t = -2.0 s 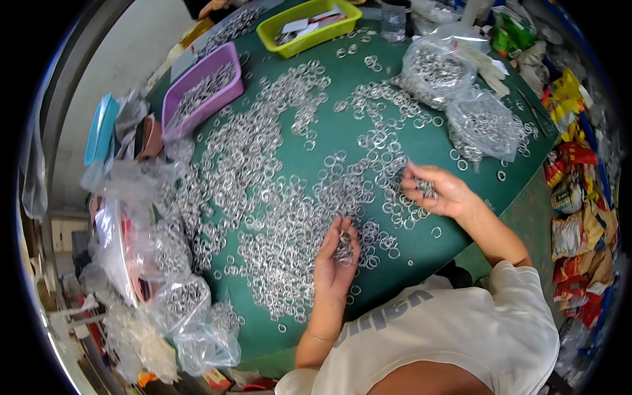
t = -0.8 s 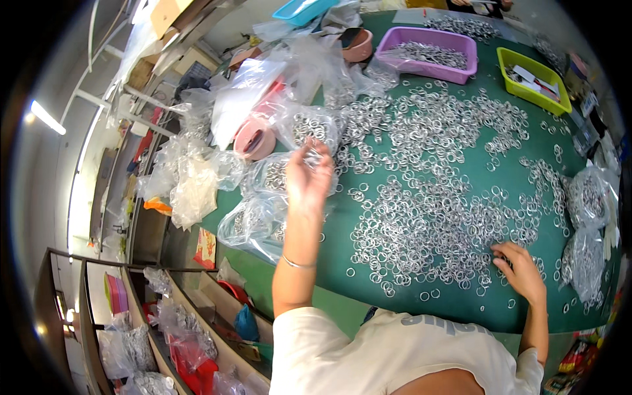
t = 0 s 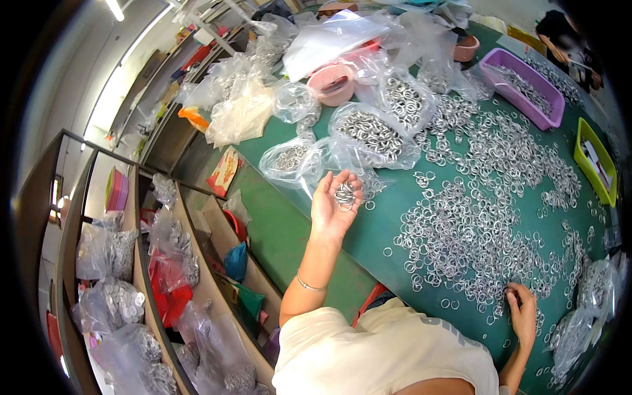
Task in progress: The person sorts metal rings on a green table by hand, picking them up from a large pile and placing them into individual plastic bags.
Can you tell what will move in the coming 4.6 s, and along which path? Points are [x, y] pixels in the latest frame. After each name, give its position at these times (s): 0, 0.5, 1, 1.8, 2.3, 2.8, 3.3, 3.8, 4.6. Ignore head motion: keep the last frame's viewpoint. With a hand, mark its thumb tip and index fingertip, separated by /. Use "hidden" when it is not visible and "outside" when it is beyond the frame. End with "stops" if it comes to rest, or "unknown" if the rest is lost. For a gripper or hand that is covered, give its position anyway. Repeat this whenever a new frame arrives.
handful of metal rings: [345, 195] [294, 201] [326, 203] [352, 224] hidden hidden hidden hidden hidden
clear plastic bag of small rings: [338, 172] [338, 172] [338, 172] [340, 185] [338, 179] stops
left hand: [329, 174]/[344, 170] [283, 189]/[288, 180] [319, 188]/[331, 181] [352, 204]/[363, 199] [309, 180]/[312, 174] [457, 250]/[468, 238] [487, 217]/[497, 201] [489, 212]/[498, 204] [501, 234]/[512, 226]
right hand: [511, 294]/[510, 287] [512, 289]/[512, 283] [511, 291]/[511, 285] [512, 287]/[512, 282] [512, 290]/[512, 286] [495, 258]/[498, 250] [523, 264]/[521, 260] [540, 248]/[537, 243] [510, 238]/[513, 227]

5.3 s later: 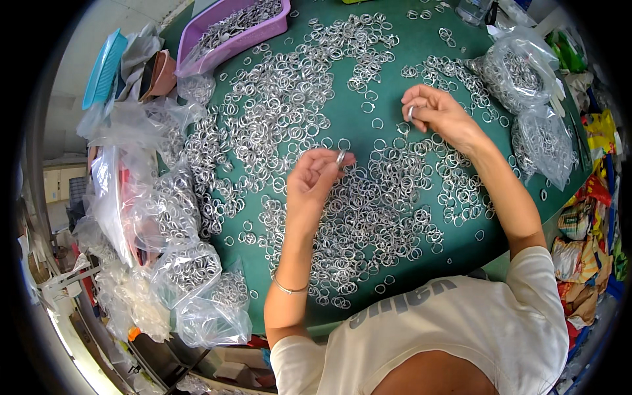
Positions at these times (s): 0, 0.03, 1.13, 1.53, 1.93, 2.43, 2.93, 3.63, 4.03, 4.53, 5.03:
few metal rings: [411, 113] [416, 113] [328, 127] [329, 125] [330, 122] [343, 132] [330, 155] [300, 152] [487, 111] hidden hidden
handful of thick metal rings: [341, 157] [339, 163] [286, 166] [272, 167] [274, 191] hidden hidden [259, 215] [261, 216] [264, 219] [329, 254]
left hand: [338, 169]/[338, 151] [334, 172]/[334, 150] [299, 157]/[291, 147] [283, 157]/[286, 157] [270, 177]/[278, 172] [265, 205]/[271, 194] [281, 194]/[274, 184] [269, 202]/[270, 206] [283, 197]/[282, 188] [258, 214]/[258, 207] [331, 240]/[341, 228]
right hand: [410, 115]/[403, 109] [414, 113]/[404, 108] [332, 133]/[323, 120] [313, 134]/[310, 132] [320, 135]/[321, 131] [329, 127]/[334, 131] [298, 146]/[319, 154] [303, 148]/[306, 148] [467, 106]/[463, 102] [561, 106]/[563, 107] [395, 196]/[396, 185]

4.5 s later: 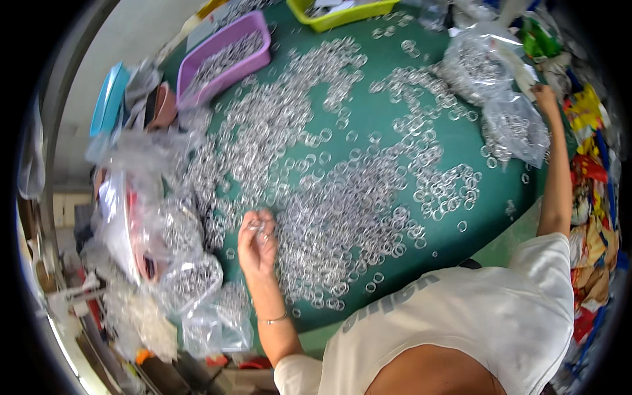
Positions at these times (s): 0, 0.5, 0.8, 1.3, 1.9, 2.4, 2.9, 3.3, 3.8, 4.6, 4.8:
handful of thick metal rings: [260, 230] [319, 258] [329, 257] [346, 256] [367, 255] [379, 271] [383, 246] [376, 203] [363, 147] [393, 231] [388, 218]
left hand: [254, 226]/[254, 221] [320, 245]/[328, 233] [327, 247]/[335, 241] [388, 180]/[382, 175] [363, 227]/[378, 227] [379, 242]/[393, 247] [386, 218]/[398, 224] [379, 155]/[377, 143] [365, 129]/[369, 136] [385, 204]/[400, 203] [372, 191]/[383, 197]
right hand: [530, 87]/[533, 88] [373, 199]/[373, 189] [402, 171]/[403, 167] [408, 191]/[410, 184] [413, 193]/[408, 184] [421, 192]/[417, 180] [430, 170]/[434, 168] [421, 139]/[414, 134] [413, 145]/[410, 139] [405, 208]/[400, 203] [433, 136]/[430, 129]

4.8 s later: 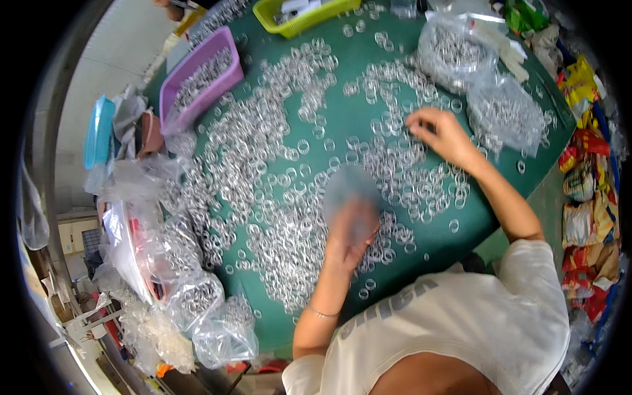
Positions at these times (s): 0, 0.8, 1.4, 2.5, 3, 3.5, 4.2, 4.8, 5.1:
handful of thick metal rings: [373, 226] [348, 178] [345, 230] [281, 333] [281, 325] [275, 341] [280, 310] [276, 311] [284, 327]
metal ring: hidden [392, 159] [380, 214] [263, 330] hidden hidden hidden hidden hidden
left hand: [353, 201]/[366, 205] [360, 174]/[359, 170] [364, 219]/[361, 205] [275, 324]/[272, 323] [272, 318]/[268, 320] [264, 333]/[269, 333] [283, 301]/[272, 298] [277, 297]/[265, 296] [269, 312]/[278, 312]
right hand: [416, 135]/[412, 127] [397, 160]/[387, 157] [380, 202]/[364, 205] [259, 335]/[260, 329] [159, 328]/[161, 319] [232, 316]/[224, 308] [325, 276]/[303, 272] [314, 279]/[305, 272] [317, 292]/[303, 285]

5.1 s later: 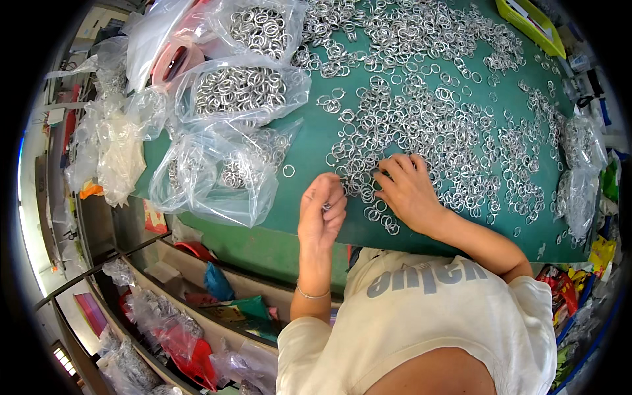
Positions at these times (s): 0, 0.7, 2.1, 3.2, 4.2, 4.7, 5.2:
handful of thick metal rings: [326, 206] [374, 193] [337, 182] [370, 200] [336, 196] [335, 214] [309, 187]
few metal rings: hidden hidden hidden hidden hidden [396, 191] [412, 183]
left hand: [322, 176]/[335, 184] [362, 163]/[388, 166] [330, 158]/[335, 147] [366, 176]/[379, 169] [307, 181]/[323, 165] [317, 185]/[331, 175] [290, 155]/[309, 145]
right hand: [382, 195]/[378, 177] [377, 135]/[371, 132] [357, 125]/[357, 117] [407, 97]/[407, 94] [419, 189]/[415, 173] [397, 190]/[396, 191] [412, 186]/[402, 178]

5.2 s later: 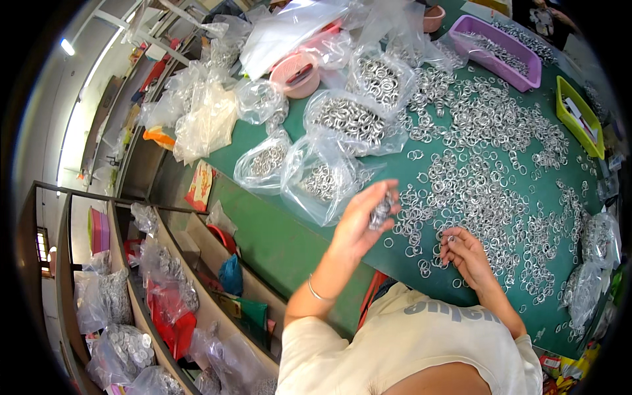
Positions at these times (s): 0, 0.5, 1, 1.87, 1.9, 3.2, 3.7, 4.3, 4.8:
few metal rings: [451, 240] hidden hidden hidden hidden hidden [463, 190] [438, 174] hidden
left hand: [378, 182]/[391, 181] [374, 65]/[361, 61] [423, 276]/[429, 257] [409, 251]/[411, 227] [411, 256]/[414, 232] [409, 271]/[415, 266] [399, 264]/[409, 257] [421, 194]/[415, 190] [416, 151]/[423, 153]
right hand: [451, 242]/[445, 234] [480, 244]/[473, 245] [447, 244]/[450, 238] [459, 223]/[462, 222] [458, 223]/[461, 221] [435, 186]/[438, 180] [448, 188]/[450, 190] [435, 177]/[437, 172] [447, 166]/[446, 164]

